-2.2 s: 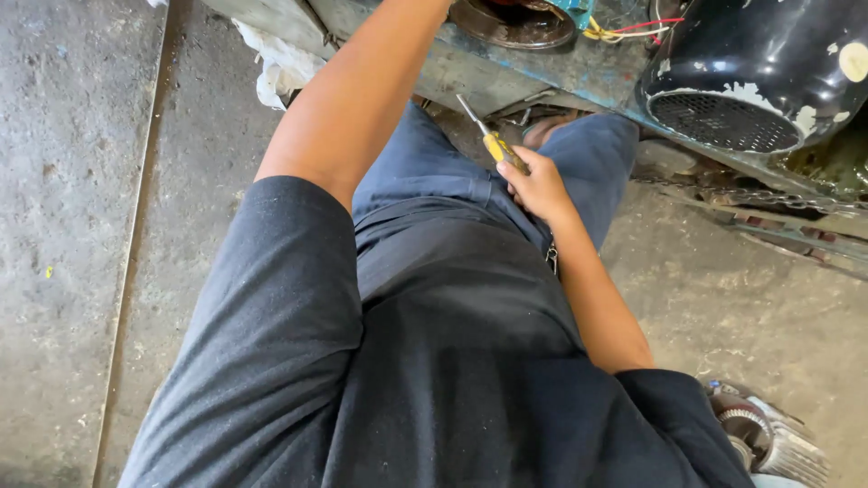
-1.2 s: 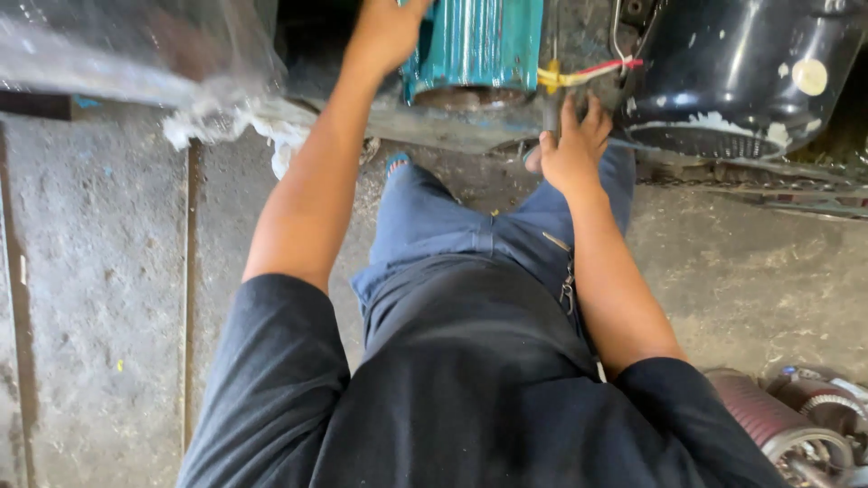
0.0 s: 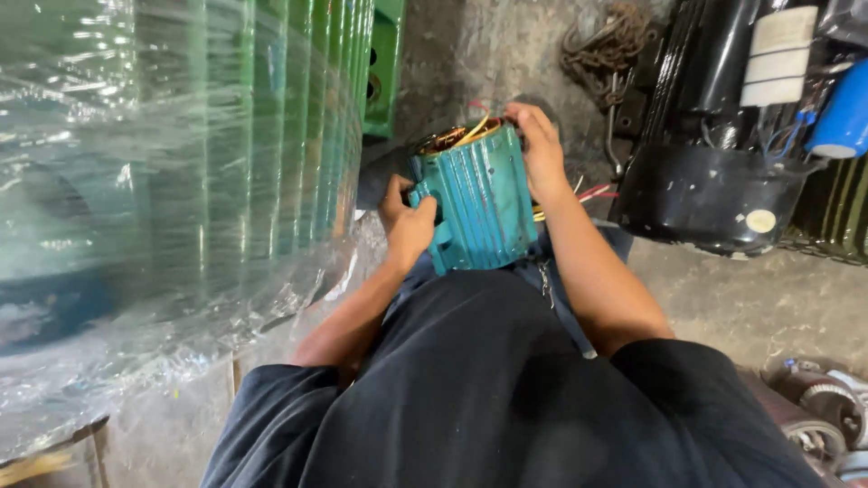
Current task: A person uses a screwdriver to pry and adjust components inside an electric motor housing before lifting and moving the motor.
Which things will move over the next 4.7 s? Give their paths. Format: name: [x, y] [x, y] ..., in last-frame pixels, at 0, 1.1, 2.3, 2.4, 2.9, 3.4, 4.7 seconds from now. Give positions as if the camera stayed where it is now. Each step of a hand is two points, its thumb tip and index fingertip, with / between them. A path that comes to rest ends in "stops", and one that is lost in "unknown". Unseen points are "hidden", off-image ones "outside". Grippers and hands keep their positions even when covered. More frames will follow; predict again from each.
teal electric motor housing: [473, 194] [484, 176] [470, 193] [480, 184] [479, 185] [471, 192] [487, 147]
left hand: [422, 203]/[415, 196] [438, 220]/[434, 207] [439, 235]/[428, 198] [443, 223]/[433, 185] [431, 232]/[419, 195] [422, 261]/[411, 225] [417, 128]/[416, 127]
right hand: [519, 111]/[506, 109] [559, 139]/[527, 121] [514, 166]/[503, 144] [518, 155]/[515, 144] [474, 95]/[484, 93] [447, 129]/[463, 142] [559, 177]/[571, 156]

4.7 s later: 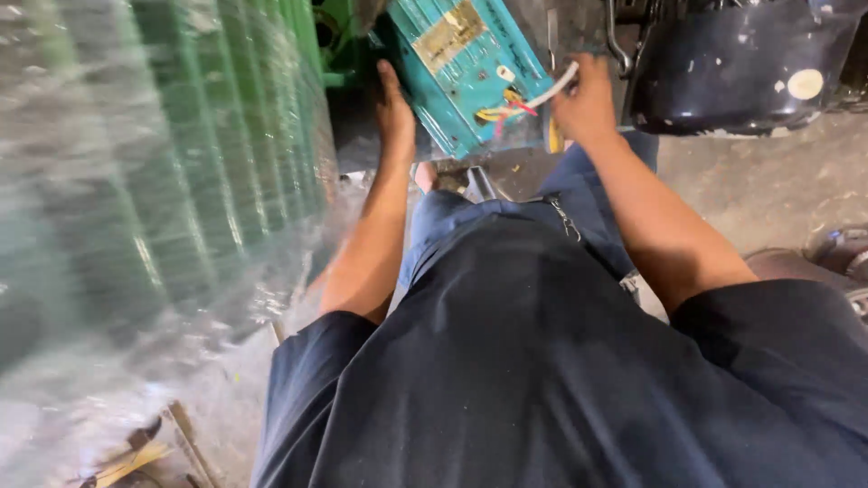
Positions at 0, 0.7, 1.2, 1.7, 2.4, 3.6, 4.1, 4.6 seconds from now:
teal electric motor housing: [464, 68] [495, 158] stops
yellow-handled screwdriver: [553, 119] [570, 172] [529, 180] [503, 182] [524, 182] [530, 175] [527, 182] [488, 191]
left hand: [382, 65]/[383, 65] [478, 229]/[461, 212] [504, 246]/[504, 228] [489, 179]/[488, 177] [521, 166]/[518, 180] [536, 161]/[514, 164] [532, 157]/[515, 168] [491, 164]/[479, 173]
right hand: [554, 86]/[564, 58] [579, 205]/[581, 159] [537, 198]/[532, 167] [514, 204]/[507, 171] [530, 201]/[529, 171] [531, 195]/[534, 164] [532, 189]/[533, 155] [499, 197]/[490, 167]

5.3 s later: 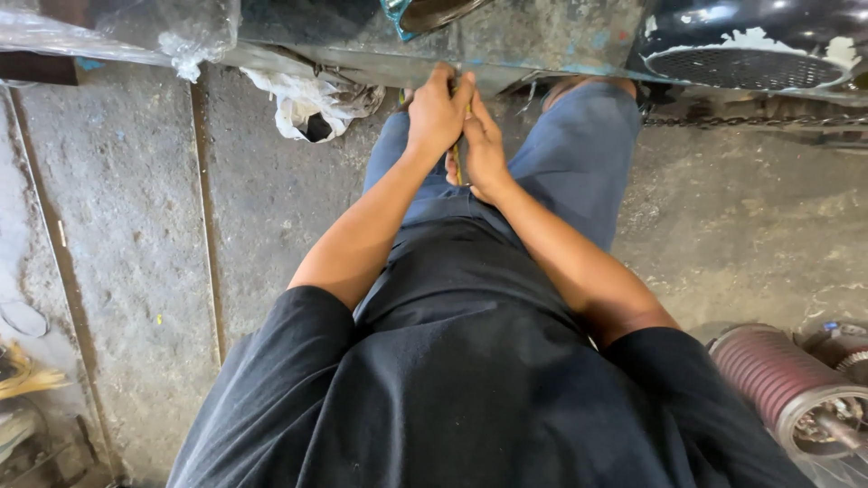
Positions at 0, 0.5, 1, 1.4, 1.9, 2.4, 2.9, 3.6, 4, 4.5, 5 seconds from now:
yellow-handled screwdriver: [461, 114] [492, 106] [487, 85] [487, 86] [486, 88] [472, 86] [443, 89] [453, 82] [451, 79] [468, 73] [471, 74]
left hand: [469, 76]/[459, 87] [498, 79]/[478, 99] [481, 56]/[481, 78] [481, 54]/[482, 71] [477, 53]/[485, 69] [459, 55]/[464, 73] [453, 83]/[445, 102] [456, 156]/[452, 166] stops
right hand: [464, 109]/[467, 81] [493, 125]/[499, 83] [488, 100]/[486, 59] [490, 100]/[485, 59] [484, 103]/[487, 62] [465, 104]/[455, 61] [451, 97]/[443, 65] [457, 97]/[452, 58] [454, 97]/[454, 53] [467, 88]/[471, 48] [475, 91]/[474, 47]

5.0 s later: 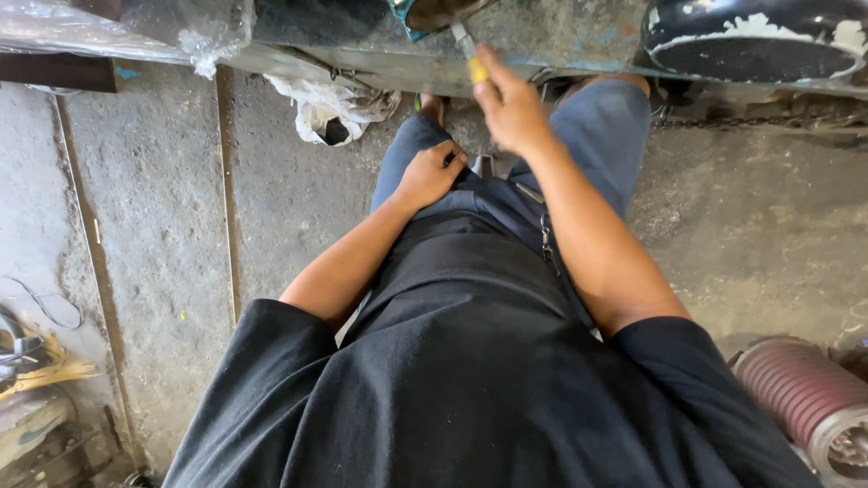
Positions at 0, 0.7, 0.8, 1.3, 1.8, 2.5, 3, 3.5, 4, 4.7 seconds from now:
teal electric motor housing: [439, 11] [439, 11] [439, 11] [439, 11] [439, 11] [439, 11] [439, 11] outside outside outside
yellow-handled screwdriver: [476, 68] [512, 54] [482, 75] [504, 66] [515, 68] [556, 68] outside outside outside hidden
left hand: [463, 156]/[459, 162] [462, 157]/[462, 161] [463, 156]/[461, 162] [463, 157]/[463, 162] [462, 159]/[461, 163] [475, 166]/[473, 169] [426, 178]/[430, 178] outside outside outside
right hand: [479, 85]/[479, 42] [511, 69]/[520, 24] [483, 93]/[484, 49] [502, 79]/[511, 38] [517, 81]/[526, 37] [548, 86]/[574, 52] outside outside outside outside

